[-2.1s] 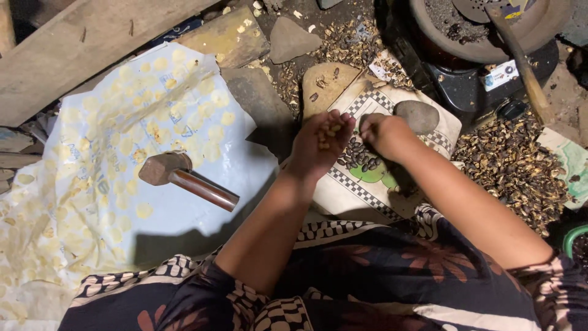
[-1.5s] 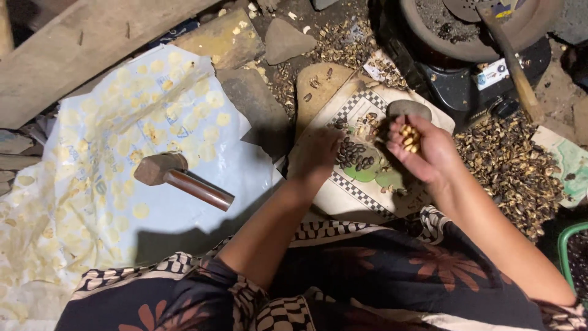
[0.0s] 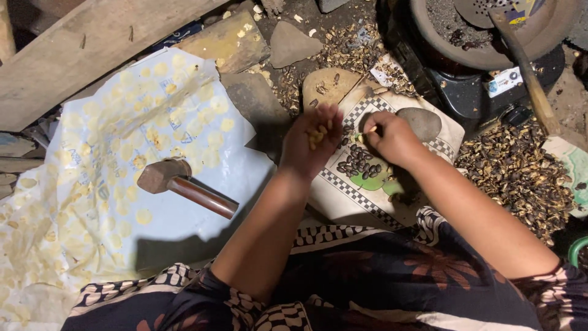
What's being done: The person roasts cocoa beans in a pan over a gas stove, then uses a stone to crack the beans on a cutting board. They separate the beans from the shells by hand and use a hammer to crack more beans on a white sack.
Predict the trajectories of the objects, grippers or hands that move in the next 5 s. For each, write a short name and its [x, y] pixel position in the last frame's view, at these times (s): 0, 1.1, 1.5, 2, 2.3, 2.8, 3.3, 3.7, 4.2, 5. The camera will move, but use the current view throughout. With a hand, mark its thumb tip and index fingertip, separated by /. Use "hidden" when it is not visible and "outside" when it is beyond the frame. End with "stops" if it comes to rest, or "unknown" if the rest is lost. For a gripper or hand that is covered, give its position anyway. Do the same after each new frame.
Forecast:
hammer with brown handle: [180, 184] [181, 177] [174, 166] [153, 165] [139, 174] [106, 152] [114, 174] [131, 177] [104, 181] [136, 201]
handful of pale shelled beans: [318, 134] hidden hidden hidden hidden hidden hidden hidden [110, 226] [110, 226]
left hand: [316, 112]/[321, 113] [137, 169]/[136, 167] [159, 186]/[152, 183] [156, 189]/[151, 187] [133, 199]/[125, 195] [149, 190]/[142, 192] [132, 209]/[122, 204] [129, 210]/[123, 207] [153, 213]/[139, 209] [135, 209]/[127, 211]
right hand: [369, 137]/[365, 132] [188, 194]/[199, 175] [181, 176]/[198, 161] [168, 181]/[171, 168] [153, 185]/[165, 170] [133, 174]/[149, 169] [135, 190]/[148, 174] [149, 191]/[161, 174] [134, 198]/[141, 191] [152, 212]/[165, 196]

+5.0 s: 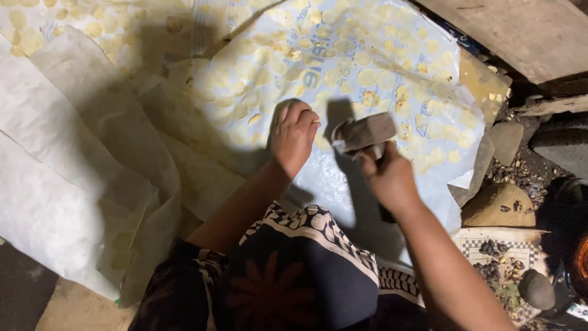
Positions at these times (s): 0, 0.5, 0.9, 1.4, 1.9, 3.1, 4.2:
hammer with brown handle: [367, 140] [352, 134] [353, 130] [413, 191] [461, 160] [398, 137] [375, 161]
white plastic sack with yellow spots: [345, 92] [345, 92] [345, 92] [357, 90] [355, 96] stops
left hand: [320, 125]/[317, 120] [307, 126]/[309, 109] [318, 135]/[314, 106] [319, 116]/[324, 109] [382, 147]/[384, 146] [305, 140]/[302, 134] [336, 143]/[334, 133]
right hand: [359, 158]/[377, 157] [347, 147]/[366, 144] [349, 149]/[368, 148] [398, 201]/[414, 208] [442, 175]/[454, 180] [393, 153]/[408, 157] [373, 177]/[387, 176]

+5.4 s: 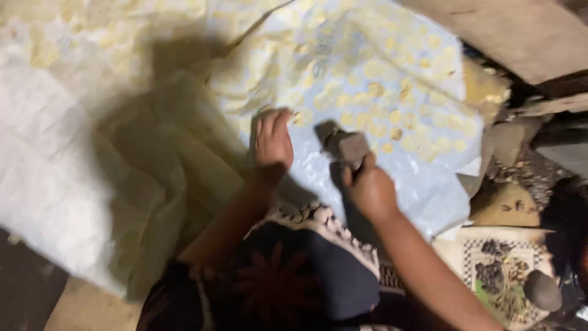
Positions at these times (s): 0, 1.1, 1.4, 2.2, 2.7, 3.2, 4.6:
hammer with brown handle: [349, 152] [414, 188] [412, 186] [579, 191] [492, 157] [568, 169] [429, 182]
white plastic sack with yellow spots: [349, 97] [357, 93] [349, 94] [335, 98] stops
left hand: [285, 123]/[291, 109] [292, 106]/[296, 102] [288, 103]/[283, 97] [436, 160]/[436, 159] [417, 129]/[423, 125] [433, 162]/[449, 149] [397, 137]/[414, 120]
right hand: [344, 167]/[363, 160] [399, 199]/[418, 205] [399, 199]/[418, 204] [532, 195]/[538, 211] [471, 169]/[484, 177] [516, 182]/[516, 196] [416, 191]/[434, 198]

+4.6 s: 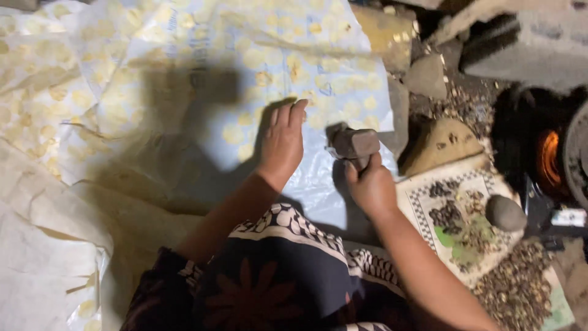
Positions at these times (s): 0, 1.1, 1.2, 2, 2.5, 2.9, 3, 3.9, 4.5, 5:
hammer with brown handle: [356, 147] [324, 132] [307, 138] [318, 153] stops
white plastic sack with yellow spots: [243, 97] [249, 92] [248, 91] [255, 91] [274, 80] stops
left hand: [299, 116]/[306, 94] [77, 96]/[68, 93] [89, 97]/[89, 101] [93, 84]/[78, 73] [206, 108]/[184, 61] [306, 209]/[333, 195] [329, 243]/[366, 224] [316, 237]/[325, 195] [314, 234]/[325, 193] [313, 232]/[323, 190]
right hand: [349, 160]/[370, 160] [321, 155]/[341, 151] [308, 158]/[328, 150] [392, 66]/[401, 67] outside outside outside outside outside outside

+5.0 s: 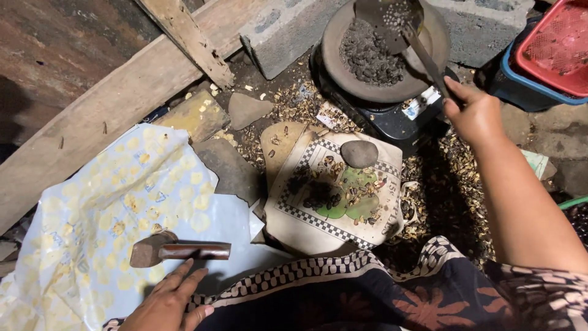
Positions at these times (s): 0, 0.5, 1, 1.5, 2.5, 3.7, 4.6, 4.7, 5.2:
round grey stone: [359, 154] [359, 154] [359, 154] [359, 154] [359, 154] [350, 147] [356, 182] [360, 181] [341, 189]
slotted spatula with wooden handle: [415, 44] [411, 57] [403, 92] stops
left hand: [210, 309]/[204, 268] [208, 308]/[202, 267] [201, 311]/[195, 272] [202, 306]/[197, 269] [202, 307]/[195, 271] [341, 197]/[341, 195] [335, 194]/[333, 185] [334, 195]/[333, 188] [330, 193]/[328, 181]
right hand: [448, 103]/[448, 80] [448, 112]/[443, 88] [446, 120]/[449, 129] [437, 132]/[445, 138] [440, 127]/[448, 135] [351, 168]/[344, 148] [351, 194]/[358, 173] [354, 192]/[362, 174] [340, 200]/[341, 178]

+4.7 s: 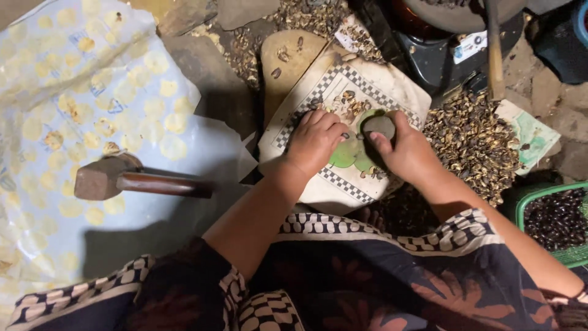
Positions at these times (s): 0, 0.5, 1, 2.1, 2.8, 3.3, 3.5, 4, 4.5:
round grey stone: [378, 129] [357, 135] [372, 137] [345, 128] [349, 122] [404, 95] [385, 107] [370, 115] [351, 120]
left hand: [341, 139]/[343, 131] [337, 136]/[339, 122] [348, 136]/[347, 127] [325, 134]/[329, 114] [328, 132]/[327, 116] [327, 130]/[325, 120] [327, 131]/[327, 121] [325, 130]/[325, 118] [321, 129]/[321, 119]
right hand: [370, 141]/[382, 120] [354, 149]/[361, 122] [364, 154]/[370, 126] [347, 144]/[352, 116] [345, 140]/[353, 109] [395, 103]/[408, 80] [379, 120]/[389, 91] [367, 135]/[374, 111] [341, 139]/[353, 118]

